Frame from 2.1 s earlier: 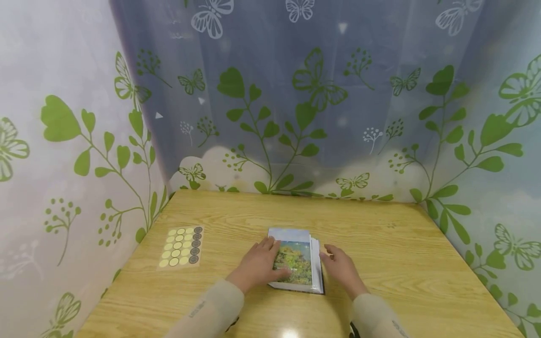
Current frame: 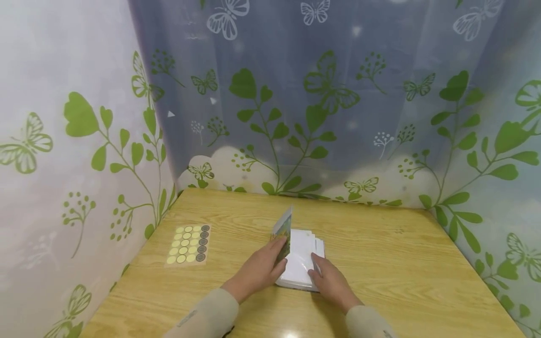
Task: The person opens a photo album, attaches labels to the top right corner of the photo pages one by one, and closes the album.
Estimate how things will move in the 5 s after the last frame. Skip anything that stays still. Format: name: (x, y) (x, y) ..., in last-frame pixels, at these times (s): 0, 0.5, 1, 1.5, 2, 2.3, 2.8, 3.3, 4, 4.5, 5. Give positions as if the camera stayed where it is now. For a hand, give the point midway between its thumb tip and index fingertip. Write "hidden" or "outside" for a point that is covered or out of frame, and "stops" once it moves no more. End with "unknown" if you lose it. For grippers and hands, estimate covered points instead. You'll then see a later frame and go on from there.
photo album: (296, 259) (288, 257) (278, 254) stops
left hand: (285, 243) (262, 235) (238, 240) (229, 256) (246, 251) (264, 250) (290, 261) (295, 266) (291, 263) (288, 258) (282, 254)

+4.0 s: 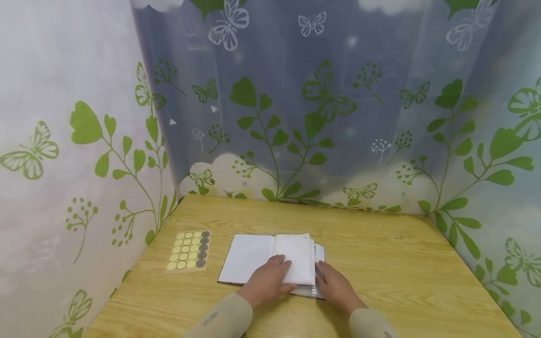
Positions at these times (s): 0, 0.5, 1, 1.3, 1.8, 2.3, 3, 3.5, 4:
photo album: (274, 262) (274, 262) (273, 261) (275, 262) (274, 262) (276, 261) (279, 263) (280, 263) (283, 271)
left hand: (291, 268) (288, 264) (281, 259) (275, 250) (261, 243) (245, 247) (240, 261) (273, 261) (270, 269)
right hand: (314, 265) (312, 266) (306, 268) (306, 269) (307, 269) (309, 268) (312, 267) (300, 261) (303, 272)

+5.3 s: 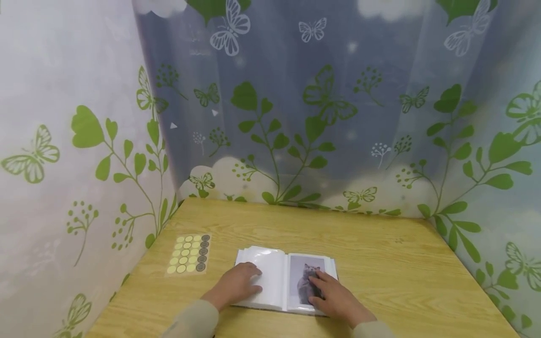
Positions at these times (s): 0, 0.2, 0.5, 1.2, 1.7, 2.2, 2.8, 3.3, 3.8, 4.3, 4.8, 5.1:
sheet of round stickers: (188, 254) (188, 254) (188, 254) (188, 254) (191, 253) (192, 252) (202, 245) (225, 240) (254, 236) (282, 243) (294, 249) (298, 250)
left hand: (261, 276) (254, 271) (245, 264) (201, 248) (194, 253) (196, 258) (202, 249) (224, 240) (251, 235) (275, 241) (286, 247) (289, 247)
right hand: (308, 283) (310, 282) (311, 277) (310, 276) (308, 280) (308, 281) (309, 276) (311, 270) (312, 260) (309, 249) stops

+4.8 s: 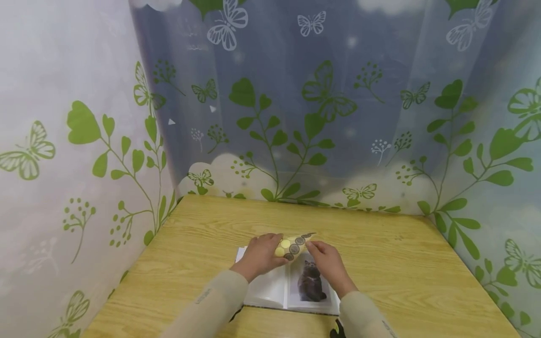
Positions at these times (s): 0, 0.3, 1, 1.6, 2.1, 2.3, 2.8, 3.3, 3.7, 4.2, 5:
sheet of round stickers: (292, 246) (296, 248) (299, 244) (302, 234) (299, 235) (298, 235) (293, 237) (285, 242) (282, 242) (285, 242) (294, 242)
left hand: (285, 244) (287, 245) (279, 238) (287, 236) (285, 233) (286, 236) (285, 240) (283, 243) (281, 243) (282, 246) (286, 248)
right hand: (305, 239) (305, 243) (314, 238) (315, 233) (312, 239) (312, 240) (316, 244) (295, 246) (285, 247) (287, 247) (287, 251)

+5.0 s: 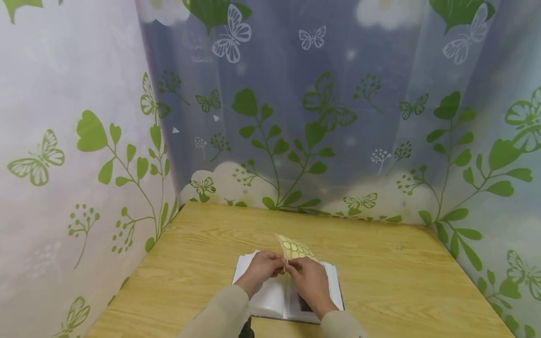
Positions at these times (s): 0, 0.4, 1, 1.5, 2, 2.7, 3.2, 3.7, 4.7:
sheet of round stickers: (295, 250) (301, 248) (296, 250) (297, 250) (298, 251) (300, 250) (299, 249) (288, 253) (238, 247)
round sticker label: hidden hidden hidden hidden hidden hidden (296, 263) (306, 263) (316, 265)
left hand: (286, 256) (287, 256) (286, 257) (287, 256) (288, 257) (289, 258) (287, 256) (274, 253) (219, 251)
right hand: (287, 258) (287, 260) (289, 259) (289, 261) (288, 262) (291, 261) (296, 257) (307, 255) (318, 258)

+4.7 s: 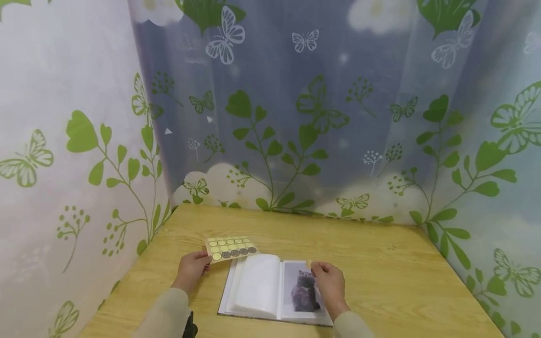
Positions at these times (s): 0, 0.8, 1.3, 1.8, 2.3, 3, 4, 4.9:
sheet of round stickers: (232, 249) (223, 249) stops
round sticker label: (309, 266) (313, 264) (318, 263) (320, 262) (322, 261) (320, 259) (313, 263) (314, 264)
left hand: (213, 253) (220, 247) (258, 247) (286, 265) (299, 290) (304, 295) stops
right hand: (312, 258) (316, 257) (319, 257) (322, 256) (322, 255) (318, 256) (312, 260) (311, 265)

